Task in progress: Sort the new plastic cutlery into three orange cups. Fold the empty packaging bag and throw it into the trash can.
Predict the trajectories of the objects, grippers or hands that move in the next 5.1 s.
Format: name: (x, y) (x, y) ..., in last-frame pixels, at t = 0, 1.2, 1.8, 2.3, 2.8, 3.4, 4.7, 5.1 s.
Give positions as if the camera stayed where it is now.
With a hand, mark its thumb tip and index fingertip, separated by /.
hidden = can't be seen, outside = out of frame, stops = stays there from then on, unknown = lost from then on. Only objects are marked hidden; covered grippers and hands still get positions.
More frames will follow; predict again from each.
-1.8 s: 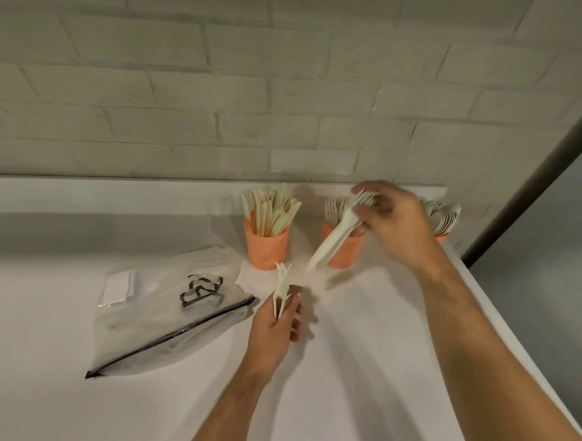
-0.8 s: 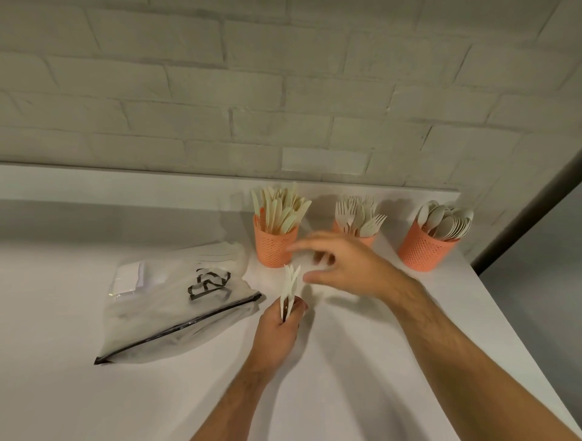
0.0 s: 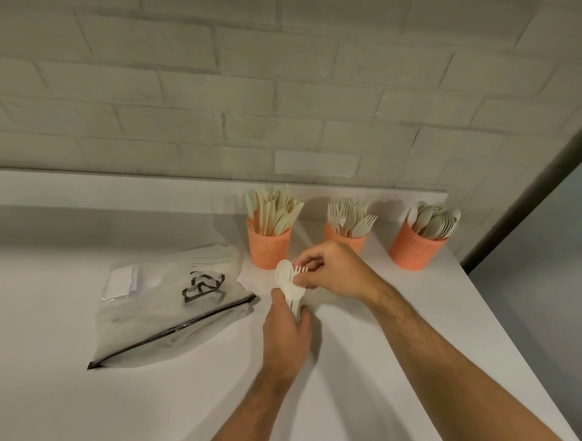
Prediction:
translucent zip packaging bag: (170, 306) (170, 306) (170, 306) (170, 306) (167, 307) (172, 369) (355, 364) (398, 345)
white plastic spoon: (286, 286) (285, 280) (436, 216) hidden hidden hidden hidden hidden
left hand: (304, 303)/(293, 298) (288, 297)/(294, 311) (328, 333)/(328, 313) (331, 330)/(331, 308) (247, 332)/(240, 304) (202, 263)/(206, 263) (320, 383)/(312, 399) (309, 364)/(320, 365)
right hand: (296, 282)/(294, 268) (343, 219)/(340, 203) (468, 189)/(465, 174) (429, 221)/(428, 214) (281, 301)/(259, 285) (293, 262)/(284, 247) (436, 334)/(446, 313) (463, 312)/(462, 269)

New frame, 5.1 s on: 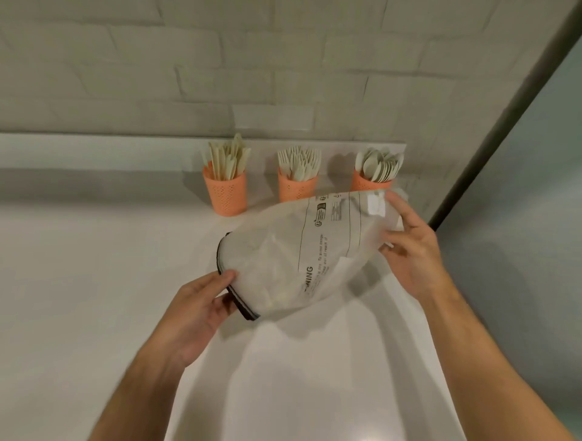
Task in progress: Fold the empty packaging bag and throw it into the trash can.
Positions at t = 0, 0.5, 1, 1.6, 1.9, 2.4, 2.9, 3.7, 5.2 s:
translucent zip packaging bag: (305, 253) (285, 266) (281, 280) (277, 293) (288, 294) (292, 292) (287, 292) (287, 292) (255, 296)
left hand: (234, 274)/(246, 276) (238, 299)/(233, 287) (200, 318)/(195, 273) (191, 346)/(204, 312) (258, 273)/(263, 246) (262, 281)/(265, 246) (263, 281)/(260, 239) (249, 292)/(239, 266) (244, 311)/(233, 273)
right hand: (381, 235)/(382, 198) (367, 278)/(366, 261) (363, 318)/(358, 296) (330, 312)/(338, 284) (357, 252)/(352, 240) (359, 226)/(364, 229) (311, 245)/(315, 225) (293, 302)/(302, 270) (287, 342)/(295, 280)

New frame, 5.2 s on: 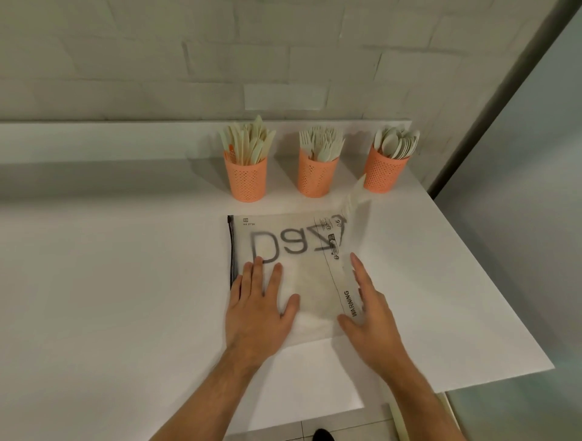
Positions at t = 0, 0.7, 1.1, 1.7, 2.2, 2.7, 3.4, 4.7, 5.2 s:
translucent zip packaging bag: (300, 277) (279, 277) (277, 290) (277, 295) (276, 291) (279, 300) (280, 281) (345, 276) (358, 264)
left hand: (294, 292)/(275, 257) (243, 284)/(240, 263) (235, 293)/(250, 260) (234, 292)/(251, 263) (234, 291)/(245, 262) (253, 275)/(234, 268) (251, 278)/(258, 256) (265, 258)/(282, 254) (306, 283)/(302, 245)
right hand: (340, 316)/(347, 257) (327, 326)/(300, 308) (349, 253)/(332, 228) (308, 220)/(305, 219) (310, 215)/(308, 218) (279, 274)/(281, 245) (329, 252)/(329, 242) (374, 252)/(380, 251) (376, 226)/(372, 213)

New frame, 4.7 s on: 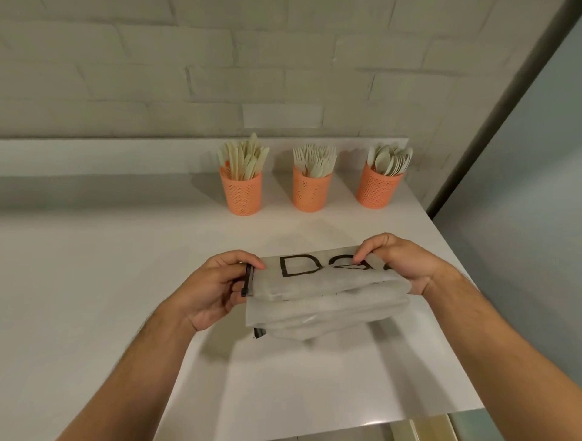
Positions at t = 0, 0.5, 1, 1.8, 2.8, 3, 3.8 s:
translucent zip packaging bag: (327, 291) (339, 280) (295, 252) (322, 302) (301, 293) (335, 311) outside
left hand: (249, 271)/(261, 268) (283, 297)/(282, 260) (278, 276)/(273, 243) (276, 284)/(305, 257) (253, 318)/(262, 242) (287, 334)/(295, 255) (563, 405)/(543, 367)
right hand: (359, 268)/(359, 267) (359, 242)/(352, 230) (307, 257)/(293, 254) (329, 277)/(312, 271) (353, 293)/(353, 282) (390, 314)/(390, 304) outside

